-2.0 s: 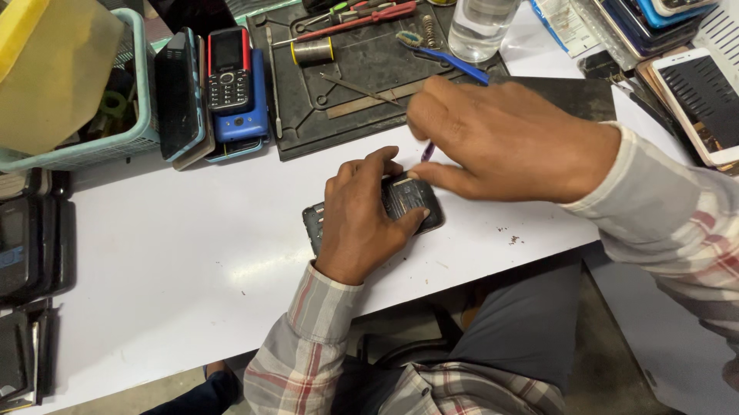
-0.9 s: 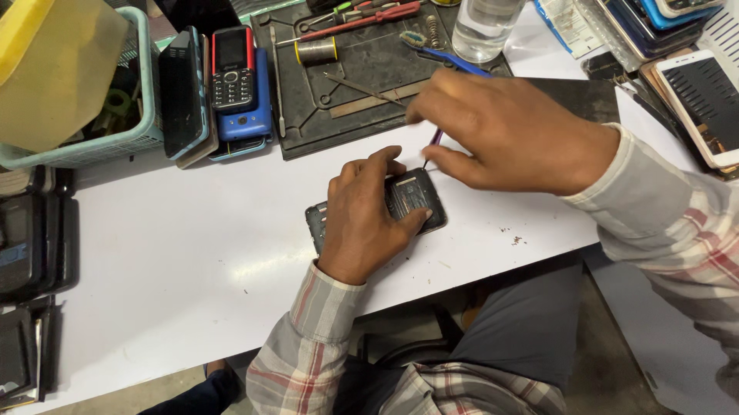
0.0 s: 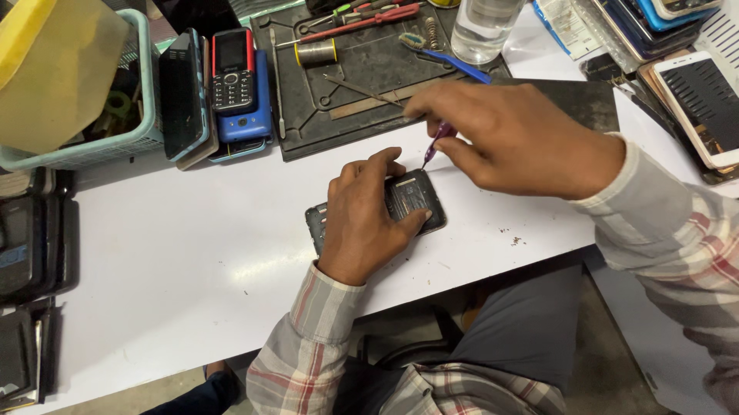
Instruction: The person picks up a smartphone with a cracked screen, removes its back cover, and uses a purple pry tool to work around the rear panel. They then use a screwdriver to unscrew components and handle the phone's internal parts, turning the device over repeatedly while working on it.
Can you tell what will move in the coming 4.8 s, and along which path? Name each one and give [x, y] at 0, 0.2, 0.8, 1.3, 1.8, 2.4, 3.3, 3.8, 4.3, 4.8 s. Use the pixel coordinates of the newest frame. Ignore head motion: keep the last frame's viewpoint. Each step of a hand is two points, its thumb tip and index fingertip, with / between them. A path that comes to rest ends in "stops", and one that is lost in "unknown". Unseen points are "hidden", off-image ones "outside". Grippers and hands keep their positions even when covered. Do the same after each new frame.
black smartphone with exposed battery: [375, 213] [375, 214] [369, 216] [343, 194] [344, 200] [275, 182] [262, 183] stops
purple precision screwdriver: [439, 138] [461, 123] [452, 154] [452, 153] [453, 155] [447, 143] [441, 143] [455, 172] [464, 174] [473, 176]
left hand: [422, 219]/[396, 150] [423, 218]/[395, 150] [381, 260]/[342, 201] [337, 205]/[332, 197] [342, 206]/[339, 207] [269, 193]/[247, 189] [261, 198]/[242, 195] stops
right hand: [437, 143]/[414, 107] [461, 131]/[457, 95] [455, 160]/[463, 155] [454, 160]/[464, 156] [454, 161]/[462, 158] [440, 180]/[437, 172] [444, 149]/[440, 134] [437, 175]/[435, 158] [417, 163]/[429, 162] [400, 182]/[401, 175]

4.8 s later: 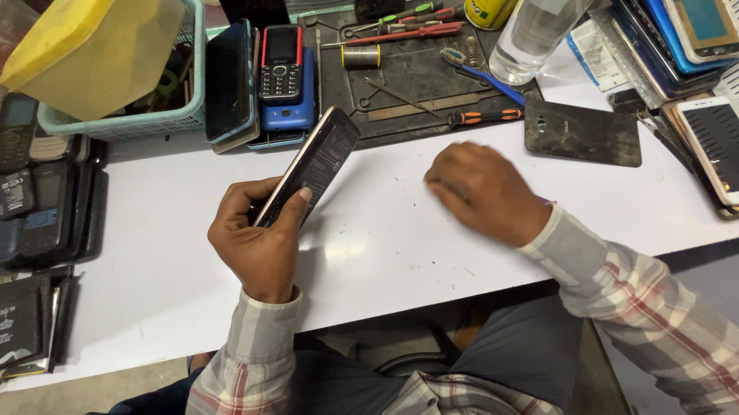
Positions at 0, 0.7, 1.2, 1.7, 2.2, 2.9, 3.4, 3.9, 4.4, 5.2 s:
black smartphone with exposed battery: [304, 175] [297, 172] [293, 171] [294, 172] [380, 212] [404, 219] [443, 214] [436, 209] stops
purple precision screwdriver: [508, 191] [508, 191] [508, 191] [508, 191] [514, 192] [534, 179] [565, 183] [518, 205] [453, 214] [436, 223]
left hand: [302, 189]/[284, 187] [296, 188]/[278, 183] [293, 185]/[275, 182] [294, 185]/[276, 180] [362, 206]/[359, 200] [402, 243]/[372, 189] [433, 253]/[407, 173] [404, 267]/[370, 182] [401, 266]/[363, 177] [400, 265]/[362, 177]
right hand: [433, 189]/[435, 182] [399, 142]/[412, 133] [368, 99]/[370, 92] [434, 94]/[433, 75] [523, 207]/[530, 183] [548, 194]/[554, 185] [575, 193]/[583, 186] [515, 206]/[520, 192] [443, 221]/[450, 203] [430, 242]/[442, 217]

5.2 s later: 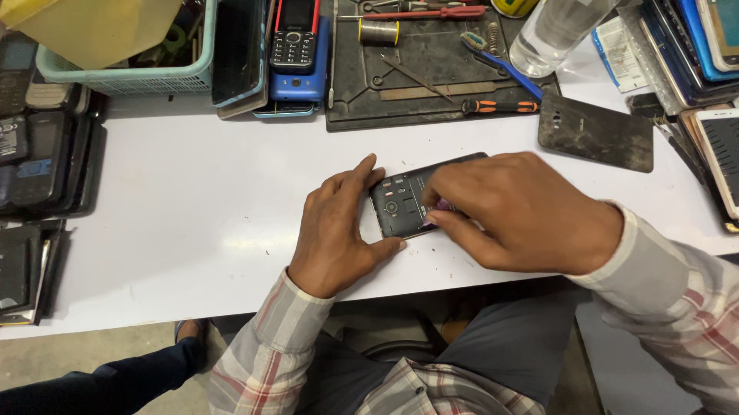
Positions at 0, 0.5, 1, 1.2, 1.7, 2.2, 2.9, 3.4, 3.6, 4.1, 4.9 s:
left hand: [399, 250]/[369, 156] [397, 249]/[369, 156] [397, 249]/[369, 158] [396, 250]/[370, 158] [398, 247]/[369, 156] [403, 240]/[386, 165] [400, 239]/[410, 183] stops
right hand: [433, 227]/[447, 203] [438, 212]/[442, 192] [437, 209]/[458, 189] [461, 226]/[431, 207] [433, 217]/[469, 196] [433, 232]/[453, 197] [438, 218]/[454, 197] [432, 228]/[435, 189] [438, 224]/[424, 194] [444, 220]/[428, 190] [434, 226]/[435, 196]

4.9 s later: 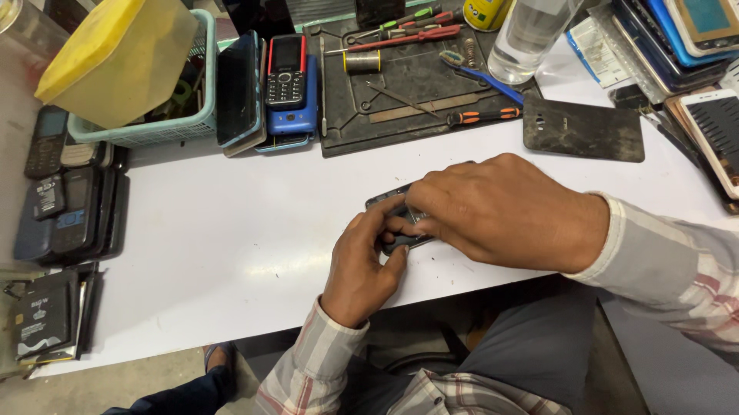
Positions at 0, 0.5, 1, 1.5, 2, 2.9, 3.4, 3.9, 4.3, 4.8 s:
purple precision screwdriver: hidden [456, 208] [483, 207] [504, 206] [490, 197] [387, 84] [428, 132] [409, 155] [407, 159] [408, 149]
left hand: [403, 253]/[404, 198] [405, 251]/[404, 200] [379, 239]/[375, 200] [376, 239]/[365, 197] [390, 236]/[364, 192] [381, 233]/[359, 189] [386, 232]/[363, 190] stops
right hand: [425, 235]/[423, 206] [443, 228]/[441, 200] [426, 231]/[422, 217] [427, 247]/[425, 236] [419, 235]/[428, 225] [378, 89]/[371, 82] [416, 115]/[418, 106] [398, 146]/[403, 140] [398, 149]/[402, 142] [395, 131]/[405, 129]

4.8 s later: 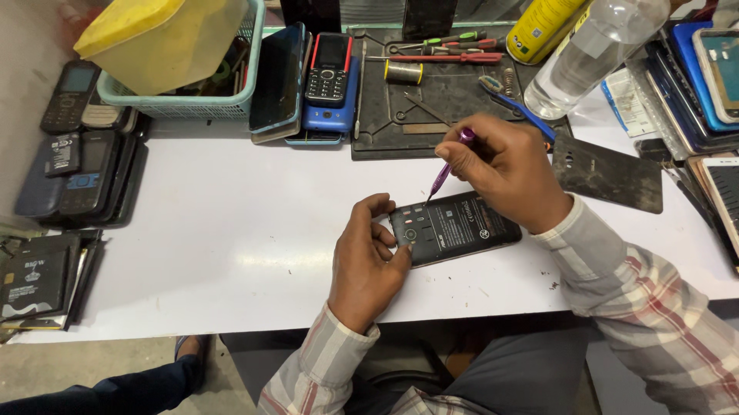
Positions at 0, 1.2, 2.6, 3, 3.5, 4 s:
purple precision screwdriver: [447, 168] [446, 171] [444, 180] [443, 181] [440, 183] [445, 179]
left hand: [407, 249]/[388, 199] [407, 250]/[388, 200] [412, 206]/[418, 189] [415, 207]/[423, 198] [411, 216]/[420, 202] [413, 215]/[419, 203]
right hand: [439, 149]/[446, 148] [439, 171]/[464, 156] [429, 194]/[452, 159] [447, 204]/[431, 181] [452, 189]/[428, 161] [435, 191]/[437, 158]

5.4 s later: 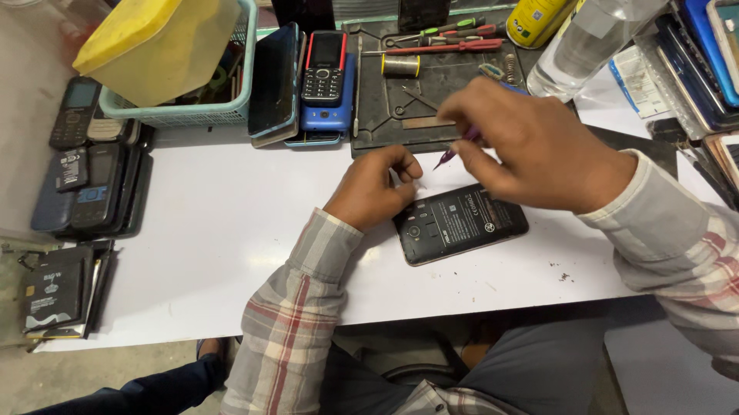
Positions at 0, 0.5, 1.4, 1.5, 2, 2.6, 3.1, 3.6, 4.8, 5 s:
purple precision screwdriver: [457, 146] hidden hidden hidden [488, 117] [415, 182] [413, 184] [413, 181] [407, 179] [406, 179]
left hand: [412, 191]/[413, 177] [381, 153]/[378, 136] [372, 144]/[364, 124] [372, 144]/[364, 125] [390, 202]/[393, 186] [385, 229]/[390, 207] [388, 229]/[391, 208] [387, 228]/[390, 207] [421, 273]/[397, 205] [420, 272]/[393, 206]
right hand: [461, 147]/[450, 115] [454, 154]/[437, 143] [400, 104]/[408, 95] [401, 106]/[406, 98] [483, 92]/[469, 76] [416, 175]/[406, 155] [412, 178]/[405, 158] [416, 176]/[402, 157] [423, 199]/[406, 195] [401, 201]/[417, 161]

